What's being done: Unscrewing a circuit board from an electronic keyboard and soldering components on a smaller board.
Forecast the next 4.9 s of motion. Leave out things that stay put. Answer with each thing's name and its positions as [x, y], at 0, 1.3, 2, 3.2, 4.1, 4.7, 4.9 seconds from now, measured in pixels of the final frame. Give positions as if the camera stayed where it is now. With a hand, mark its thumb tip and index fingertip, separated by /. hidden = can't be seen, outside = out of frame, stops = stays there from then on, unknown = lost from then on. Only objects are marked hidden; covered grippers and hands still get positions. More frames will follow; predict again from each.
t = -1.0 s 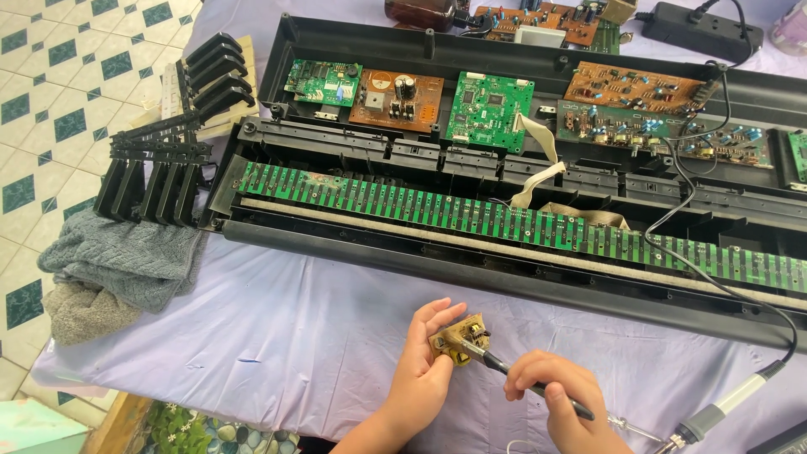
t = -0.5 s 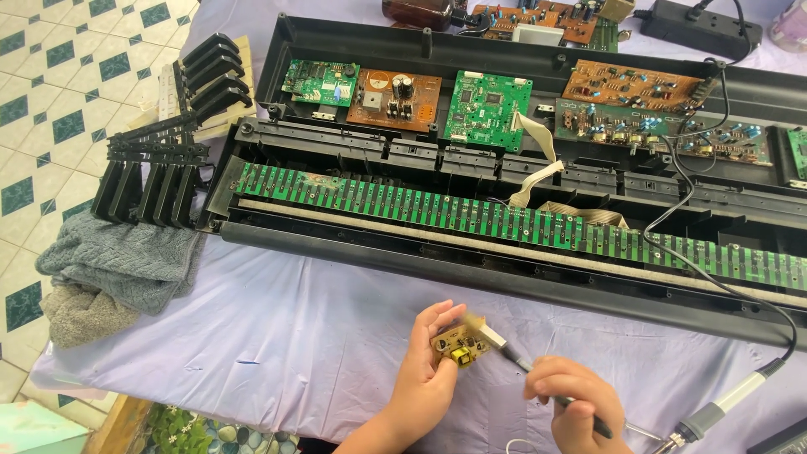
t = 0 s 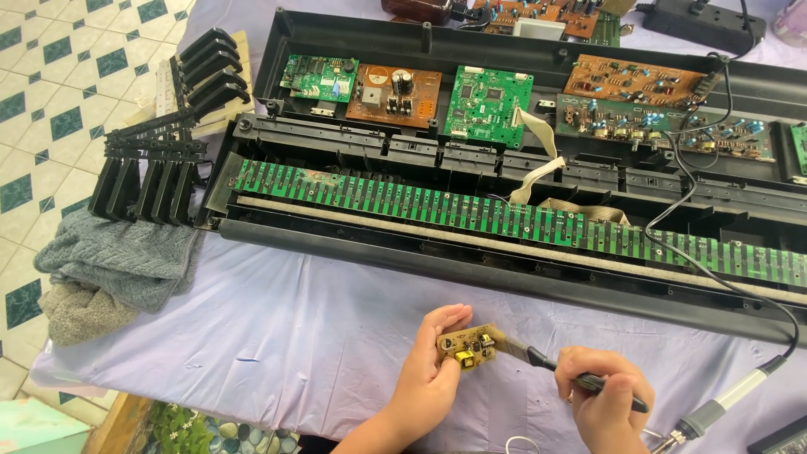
black-handled paintbrush: [547, 363] [502, 374] [501, 379] [517, 375] [528, 376] [532, 361] [518, 372]
right hand: [622, 378]/[567, 374] [569, 398]/[528, 411] [556, 420]/[520, 422] [583, 416]/[535, 410] [561, 413]/[533, 413] [593, 396]/[542, 396] [573, 411]/[531, 407]

